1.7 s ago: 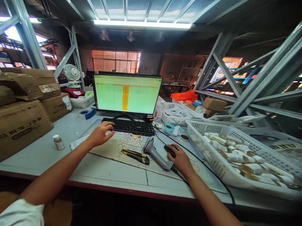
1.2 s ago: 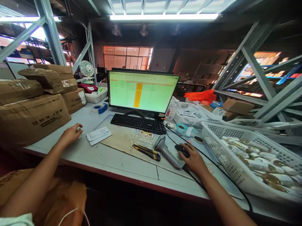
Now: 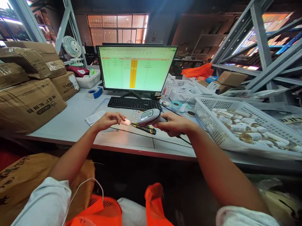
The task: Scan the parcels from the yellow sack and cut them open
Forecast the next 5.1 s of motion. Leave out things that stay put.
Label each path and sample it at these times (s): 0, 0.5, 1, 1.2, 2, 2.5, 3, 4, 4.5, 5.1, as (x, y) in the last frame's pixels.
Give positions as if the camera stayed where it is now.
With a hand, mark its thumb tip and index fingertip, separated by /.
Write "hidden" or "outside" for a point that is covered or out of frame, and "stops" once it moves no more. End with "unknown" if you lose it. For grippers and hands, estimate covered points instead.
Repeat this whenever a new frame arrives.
small bottle with white label: (125, 122) (121, 121) (119, 118) (119, 118) hidden hidden hidden (101, 115) (102, 115) (103, 113)
grey barcode scanner: (152, 117) (149, 117) (146, 116) (144, 115) (143, 114) (140, 114) (138, 117) (139, 124) (136, 124) (139, 122)
white paper slip: (94, 117) (94, 117) (94, 117) (94, 117) (103, 116) (111, 124) (112, 128) (109, 126) stops
left hand: (121, 121)/(118, 125) (121, 118)/(122, 119) (117, 115)/(118, 114) (116, 115)/(117, 114) (100, 118)/(100, 115) (110, 131)/(112, 126) (112, 133)/(114, 128) (91, 99)/(103, 108) (93, 99)/(103, 108) (99, 102)/(105, 109)
right hand: (151, 127)/(155, 127) (148, 126)/(151, 126) (145, 124)/(150, 125) (144, 123)/(149, 125) (143, 122)/(145, 121) (141, 120)/(144, 121) (141, 121)/(145, 121) (138, 134)/(141, 133) (137, 133)/(138, 133) (140, 130)/(141, 131)

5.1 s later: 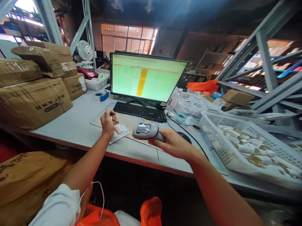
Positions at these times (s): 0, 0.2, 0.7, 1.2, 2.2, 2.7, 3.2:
small bottle with white label: (113, 118) (106, 124) (92, 135) stops
grey barcode scanner: (148, 131) (148, 129) (144, 124) (143, 125) (140, 124) (162, 128) (163, 133)
left hand: (110, 107)/(114, 114) (118, 114)/(119, 119) (112, 133)/(111, 134) (112, 133)/(111, 134) (112, 134)/(111, 135) (112, 132)/(110, 131) (113, 132)/(110, 129)
right hand: (150, 141)/(150, 141) (149, 137)/(148, 137) (146, 131)/(144, 129) (145, 132)/(143, 130) (141, 129)/(145, 129) (166, 131)/(168, 128) (160, 117)/(157, 115)

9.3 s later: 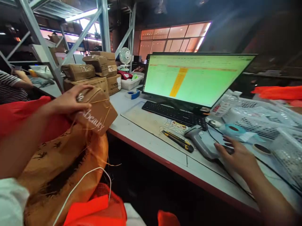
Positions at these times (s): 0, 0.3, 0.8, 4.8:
small cardboard parcel with white and yellow label: (96, 111) (112, 110) (132, 120) (132, 119)
black computer mouse: (227, 149) (231, 158) stops
yellow woven sack: (64, 169) (64, 169) (64, 169) (55, 154)
left hand: (94, 105)/(92, 88) (121, 101)/(115, 88) (124, 125)/(124, 114) (122, 151)/(118, 152)
right hand: (215, 142)/(219, 136) (195, 141)/(201, 138) (178, 129)/(182, 121) (111, 160)/(118, 150)

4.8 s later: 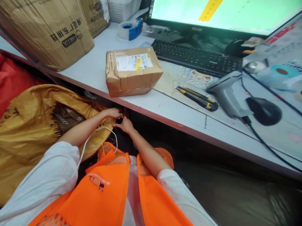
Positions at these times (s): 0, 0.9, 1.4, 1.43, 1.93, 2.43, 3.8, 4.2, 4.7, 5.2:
grey barcode scanner: (230, 95) (230, 95) (230, 95) (230, 95) (226, 86) hidden hidden hidden (245, 100) (245, 100)
small cardboard parcel with white and yellow label: (132, 71) (132, 71) (135, 74) (135, 74) (152, 96) (154, 101) (142, 72) (143, 71) (143, 71) (134, 64)
yellow and black utility knife: (197, 99) (197, 99) (197, 99) (197, 99) (197, 99) (197, 99) (197, 99) (197, 99) (198, 96) (209, 86)
yellow woven sack: (45, 132) (57, 119) stops

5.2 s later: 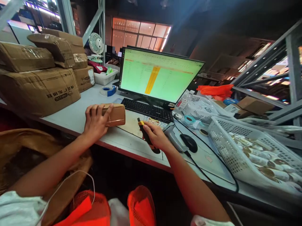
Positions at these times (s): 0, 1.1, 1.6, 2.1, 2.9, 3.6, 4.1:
small cardboard parcel with white and yellow label: (111, 116) (112, 118) (123, 125) (123, 126) (127, 130) (127, 128) (131, 130)
yellow and black utility knife: (148, 136) hidden (162, 124) (159, 128) (120, 113) (183, 122) hidden
left hand: (105, 125)/(111, 106) (109, 127)/(115, 110) (110, 133)/(99, 110) (114, 133)/(110, 116) (114, 137)/(110, 117) (113, 135)/(110, 115) (129, 132)/(126, 125)
right hand: (143, 126)/(139, 128) (130, 133)/(129, 121) (152, 115)/(150, 112) (145, 114)/(147, 120) (122, 113)/(123, 115) (158, 126)/(161, 129) unknown

